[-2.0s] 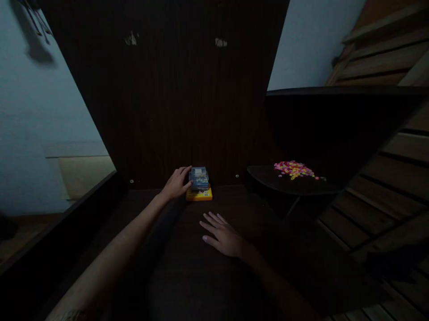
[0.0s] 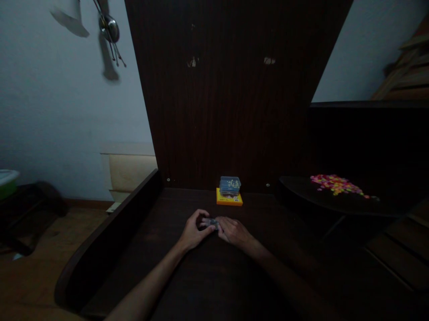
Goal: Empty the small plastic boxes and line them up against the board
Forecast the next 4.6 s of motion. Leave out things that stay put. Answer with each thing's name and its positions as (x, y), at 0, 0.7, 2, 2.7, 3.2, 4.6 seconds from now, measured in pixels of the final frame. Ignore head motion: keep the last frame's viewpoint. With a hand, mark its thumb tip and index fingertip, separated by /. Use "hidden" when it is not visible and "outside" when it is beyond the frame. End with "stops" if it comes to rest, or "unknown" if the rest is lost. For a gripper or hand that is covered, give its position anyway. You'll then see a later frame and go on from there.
small clear plastic box with white label: (209, 222) (202, 207) (187, 200) (163, 199) (164, 192) (161, 192)
bunch of yellow beads: hidden (206, 212) hidden (184, 203) stops
left hand: (215, 227)/(208, 217) (201, 218)/(199, 201) (177, 210)/(186, 202) (167, 203)/(162, 201) (168, 196)/(163, 189) (199, 206)/(192, 197)
right hand: (219, 226)/(213, 224) (212, 200)/(208, 199) (208, 208)/(206, 213) (209, 208)/(206, 213) (209, 208)/(205, 213) (217, 204)/(212, 206)

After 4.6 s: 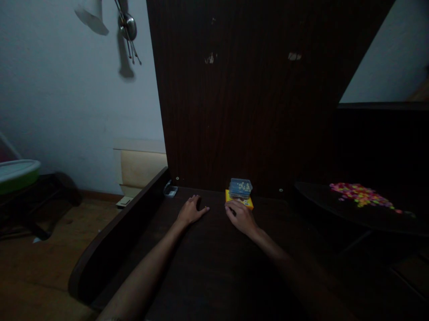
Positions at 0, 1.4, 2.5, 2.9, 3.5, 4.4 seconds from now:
clear hinged plastic box: (241, 185) (239, 185) (222, 222) (214, 228) (214, 229) (207, 203)
left hand: (207, 207)/(201, 197) (201, 204)/(203, 205) (216, 237)/(212, 210) (217, 240)/(214, 219) (217, 243)/(215, 219) (196, 202)/(190, 194)
right hand: (227, 207)/(221, 207) (240, 192)/(234, 181) (227, 232)/(217, 218) (221, 238)/(215, 226) (220, 236)/(214, 222) (209, 203)/(209, 209)

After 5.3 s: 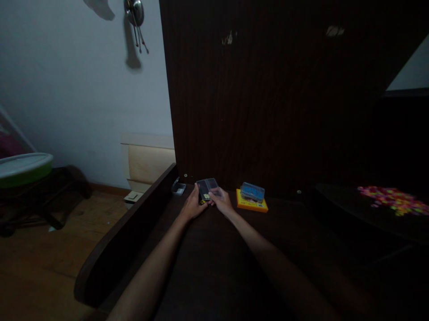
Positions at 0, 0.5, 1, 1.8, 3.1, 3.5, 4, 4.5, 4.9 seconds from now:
clear hinged plastic box: (208, 189) (207, 191) (201, 196) (202, 203) (209, 197) (215, 201) (194, 210) (166, 205) (170, 200)
left hand: (209, 203)/(200, 183) (209, 202)/(204, 192) (205, 204)/(200, 200) (204, 208)/(200, 204) (200, 201)/(199, 192) (192, 209)/(201, 197) (185, 228)/(183, 235) (173, 219)/(172, 226) (176, 211)/(174, 217)
right hand: (208, 192)/(212, 193) (207, 195)/(211, 196) (203, 202)/(207, 201) (203, 208)/(202, 207) (212, 202)/(210, 194) (218, 200)/(214, 206) (214, 201)/(207, 208) (195, 216)/(199, 193) (196, 210)/(193, 209)

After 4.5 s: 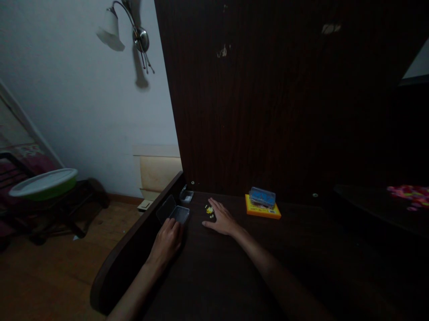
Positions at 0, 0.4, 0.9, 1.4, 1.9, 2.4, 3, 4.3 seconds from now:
clear hinged plastic box: (263, 195) (263, 195) (263, 195) (262, 195) (259, 195) (251, 214) (242, 236) (231, 209)
bunch of blue beads: hidden hidden hidden hidden hidden (251, 215) (241, 236) (228, 216)
left hand: (181, 227)/(181, 234) (184, 219)/(183, 225) (202, 226)/(201, 215) (212, 209)/(204, 201) (219, 208)/(211, 202) (238, 229)/(231, 203) (249, 250)/(243, 225) (220, 212)/(217, 203)
right hand: (204, 224)/(207, 200) (204, 217)/(201, 216) (222, 219)/(214, 208) (268, 201)/(262, 189) (259, 201)/(260, 193) (255, 225)/(248, 208) (252, 251)/(244, 233) (238, 209)/(237, 209)

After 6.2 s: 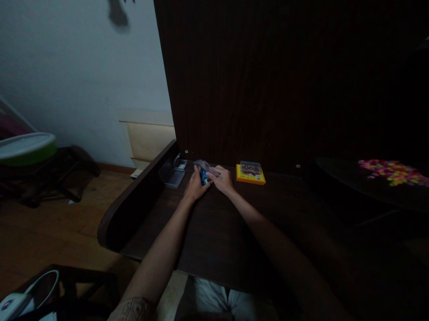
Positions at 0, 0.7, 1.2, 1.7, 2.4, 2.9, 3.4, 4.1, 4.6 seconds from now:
clear hinged plastic box: (206, 169) (210, 164) (225, 161) (206, 162) (198, 161) stops
clear hinged plastic box: (251, 169) (251, 169) (251, 169) (251, 169) (251, 169) (248, 167) (250, 169) (240, 187) (237, 196)
left hand: (212, 182)/(198, 164) (213, 183)/(203, 165) (214, 184)/(213, 178) (210, 181)/(204, 176) (210, 180)/(203, 174) (215, 187)/(207, 175) (212, 184)/(212, 177) (210, 184)/(211, 182) (210, 184)/(209, 175)
right hand: (207, 173)/(206, 171) (214, 166)/(214, 163) (227, 161)/(225, 166) (210, 161)/(211, 167) (205, 162)/(205, 167) (243, 165)/(242, 162) (251, 175)/(248, 166) (241, 195)/(238, 182) (240, 205)/(236, 193)

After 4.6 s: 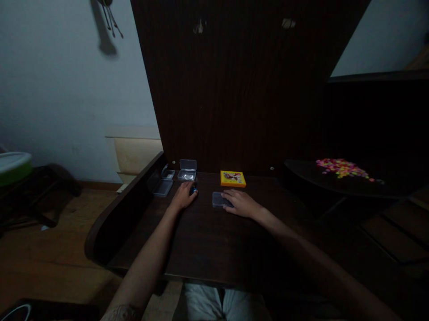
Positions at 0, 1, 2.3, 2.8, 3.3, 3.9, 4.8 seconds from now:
clear hinged plastic box: (221, 199) (216, 197) (221, 187) (206, 181) (198, 177) (193, 175) (188, 178)
left hand: (196, 191)/(195, 182) (216, 204)/(215, 189) (210, 197)/(213, 193) (207, 195)/(201, 178) (196, 191)/(190, 174) (196, 187)/(184, 170) (195, 186)/(186, 178)
right hand: (224, 207)/(220, 197) (220, 206)/(219, 197) (226, 175)/(223, 180) (219, 169)/(214, 175) (203, 177)/(202, 176) (195, 175)/(197, 176) (192, 179)/(193, 178)

